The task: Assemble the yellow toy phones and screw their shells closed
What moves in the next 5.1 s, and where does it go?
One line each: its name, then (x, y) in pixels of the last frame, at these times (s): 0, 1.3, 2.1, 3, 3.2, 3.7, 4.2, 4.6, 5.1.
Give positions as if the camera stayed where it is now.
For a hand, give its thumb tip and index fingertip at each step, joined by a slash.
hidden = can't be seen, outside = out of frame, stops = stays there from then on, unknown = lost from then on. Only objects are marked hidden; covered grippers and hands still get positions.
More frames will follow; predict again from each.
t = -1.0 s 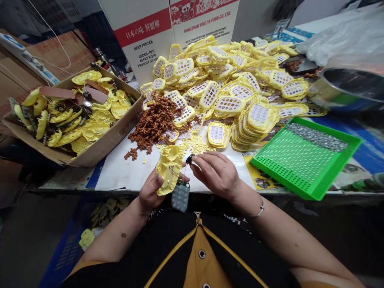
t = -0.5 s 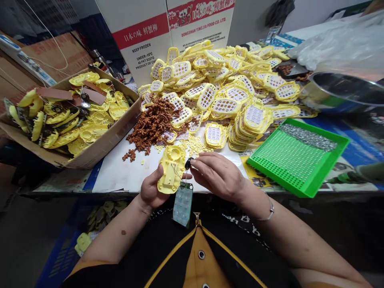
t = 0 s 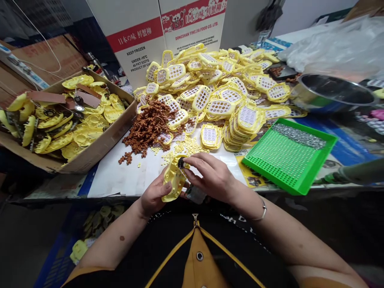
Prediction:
yellow toy phone back shell: (173, 178) (170, 175) (173, 184) (176, 185) (176, 186) (178, 189) (177, 188) (175, 188) (171, 184)
green and brown circuit board: (194, 194) (193, 182) (196, 177) (190, 164) (190, 164) (182, 162) (183, 166) (183, 169) (172, 186)
small black round speaker: (181, 162) (166, 161) (170, 169) (175, 173) (174, 173) (177, 176) (175, 175) (174, 175) (169, 173)
left hand: (173, 183)/(181, 166) (173, 159)/(174, 160) (177, 168)/(178, 169) (182, 174)/(181, 170) (181, 175)/(183, 171) (181, 180)/(182, 175) (180, 180)/(182, 175) (179, 180)/(181, 176) (175, 178)/(176, 174)
right hand: (186, 169)/(183, 164) (191, 187)/(186, 162) (193, 181)/(188, 178) (187, 163)/(191, 150) (189, 172)/(189, 160) (181, 166)/(177, 150) (185, 176)/(180, 155) (186, 170)/(182, 167) (177, 189)/(173, 189)

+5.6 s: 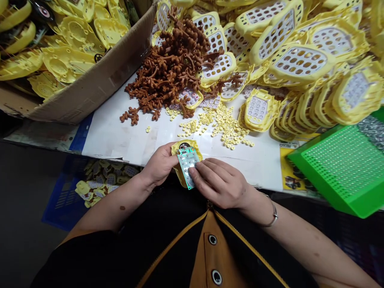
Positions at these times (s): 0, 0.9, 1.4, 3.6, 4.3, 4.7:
yellow toy phone back shell: (187, 163) (184, 161) (181, 161) (291, 172) (291, 167) (291, 167)
green and brown circuit board: (190, 167) (187, 164) (184, 163) (289, 173) (291, 169) (290, 168)
small black round speaker: (185, 147) (183, 146) (181, 145) (305, 158) (300, 153) (299, 153)
left hand: (193, 158)/(194, 149) (191, 154)/(191, 148) (186, 154)/(188, 147) (322, 183)/(300, 163) (321, 174)/(295, 158) (321, 173)/(295, 157)
right hand: (196, 177)/(191, 174) (192, 171)/(188, 170) (182, 180)/(184, 167) unknown

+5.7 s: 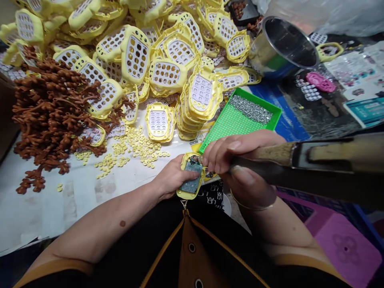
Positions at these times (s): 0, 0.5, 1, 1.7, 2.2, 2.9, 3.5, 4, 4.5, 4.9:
yellow toy phone back shell: (190, 176) (190, 177) (188, 173) (187, 170) (182, 164) (182, 165) (167, 185) (81, 207) (57, 213) (79, 209)
green and brown circuit board: (191, 178) (191, 179) (189, 175) (187, 172) (182, 166) (183, 166) (167, 187) (81, 209) (56, 215) (79, 212)
small black round speaker: (193, 161) (191, 159) (189, 157) (187, 155) (180, 150) (181, 150) (169, 169) (75, 191) (50, 194) (73, 191)
grey electric screwdriver: (309, 165) (307, 157) (329, 132) (318, 118) (317, 204) (309, 204) hidden hidden hidden hidden
brown plastic antlers: hidden hidden hidden hidden hidden hidden hidden hidden (75, 167) (96, 192)
left hand: (201, 177)/(197, 163) (203, 177)/(200, 163) (202, 171)/(197, 159) (198, 166)/(191, 153) (194, 162)/(184, 149) (193, 163)/(186, 151) (179, 188)/(174, 169) (83, 203)/(88, 186) (51, 210)/(71, 189) (81, 208)/(91, 187)
right hand: (232, 175)/(234, 153) (214, 168)/(217, 157) (249, 136)/(255, 122) (227, 131)/(230, 119) (254, 225)/(251, 204) (214, 207)/(218, 202) unknown

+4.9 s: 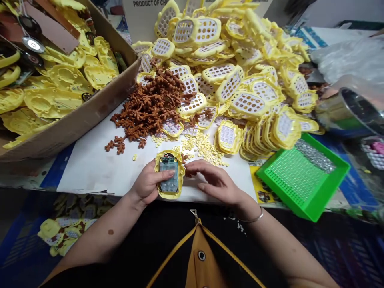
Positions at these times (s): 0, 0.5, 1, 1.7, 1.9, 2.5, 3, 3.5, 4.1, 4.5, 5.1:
yellow toy phone back shell: (169, 174) (183, 190) (186, 194) (192, 199) (191, 198) (195, 164) (199, 174) (187, 168) (183, 168) (194, 163) (197, 166)
green and brown circuit board: (169, 176) (183, 193) (185, 196) (191, 201) (190, 200) (194, 165) (199, 176) (187, 168) hidden hidden hidden
small black round speaker: (169, 158) (186, 173) (190, 178) hidden hidden hidden hidden hidden hidden hidden hidden
brown plastic antlers: (187, 166) (207, 165) (197, 168) (205, 177) (207, 177) (196, 136) (203, 141) (181, 138) (189, 138) (201, 142) (204, 142)
yellow front shell with white keypad: (228, 136) (228, 136) (228, 136) (228, 136) (228, 136) (220, 139) (209, 173) (214, 170) (190, 166) (192, 165) (197, 167)
left hand: (178, 172)/(177, 161) (195, 190)/(189, 175) (198, 196)/(193, 179) (202, 204)/(203, 189) (201, 202)/(201, 186) (203, 159)/(199, 155) (207, 170)/(207, 161) (178, 156)/(191, 148) (192, 155)/(186, 138) (204, 160)/(197, 142) (206, 161)/(200, 141)
right hand: (195, 182)/(187, 171) (213, 170)/(209, 160) (203, 177)/(201, 172) (198, 177)/(198, 173) (211, 167)/(201, 166) (220, 158)/(218, 156) (234, 174)/(209, 165) (232, 178)/(209, 167) (194, 180)/(190, 157) (191, 182)/(191, 159) (197, 185)/(192, 157)

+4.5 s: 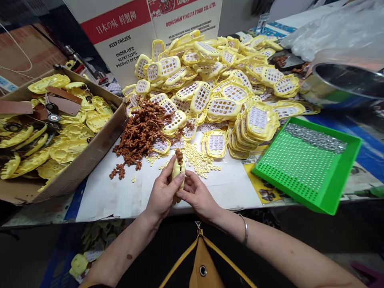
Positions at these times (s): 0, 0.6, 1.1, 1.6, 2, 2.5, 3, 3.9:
yellow toy phone back shell: (176, 176) (180, 178) (180, 186) (183, 190) (184, 194) (184, 188) (184, 188) (181, 190)
brown plastic antlers: (179, 156) (182, 155) (171, 170) (170, 180) (170, 183) (160, 175) (201, 183) hidden
yellow front shell with white keypad: (182, 178) (187, 178) (186, 182) (191, 188) (192, 190) (194, 193) (190, 193) (179, 194)
left hand: (183, 172)/(177, 156) (184, 173)/(178, 156) (183, 183)/(179, 170) (183, 192)/(180, 182) (181, 192)/(180, 177) (172, 185)/(171, 175) (186, 195)/(191, 188) (177, 194)/(186, 183)
right hand: (176, 194)/(179, 172) (180, 196)/(178, 170) (182, 196)/(183, 193) (186, 201)/(181, 184) (188, 203)/(182, 186) (191, 201)/(189, 188) (199, 188)/(200, 167) (183, 194)/(180, 186)

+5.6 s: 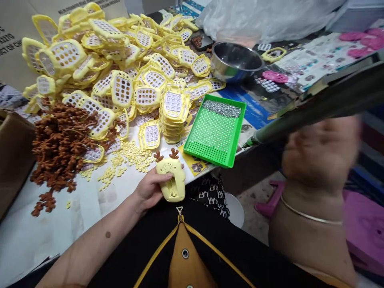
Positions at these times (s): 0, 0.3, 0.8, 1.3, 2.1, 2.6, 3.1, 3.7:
yellow toy phone back shell: (171, 179) (177, 170) (172, 167) stops
grey electric screwdriver: (321, 108) (320, 88) (244, 88) (245, 99) (227, 117) (229, 133) (221, 108) (236, 97)
brown plastic antlers: (166, 155) (170, 148) stops
left hand: (174, 174)/(179, 165) (181, 161)/(180, 155) (177, 159)/(177, 155) (175, 158)/(177, 152) (177, 160)/(178, 155) (178, 161)/(178, 157) (178, 158)/(179, 155) (177, 158)/(178, 156)
right hand: (290, 133)/(253, 129) (255, 115)/(257, 97) (191, 123)/(193, 111) (190, 129)/(192, 117) (181, 149)/(181, 129) (172, 161)/(177, 151) (191, 134)/(191, 114) (188, 127)/(188, 116)

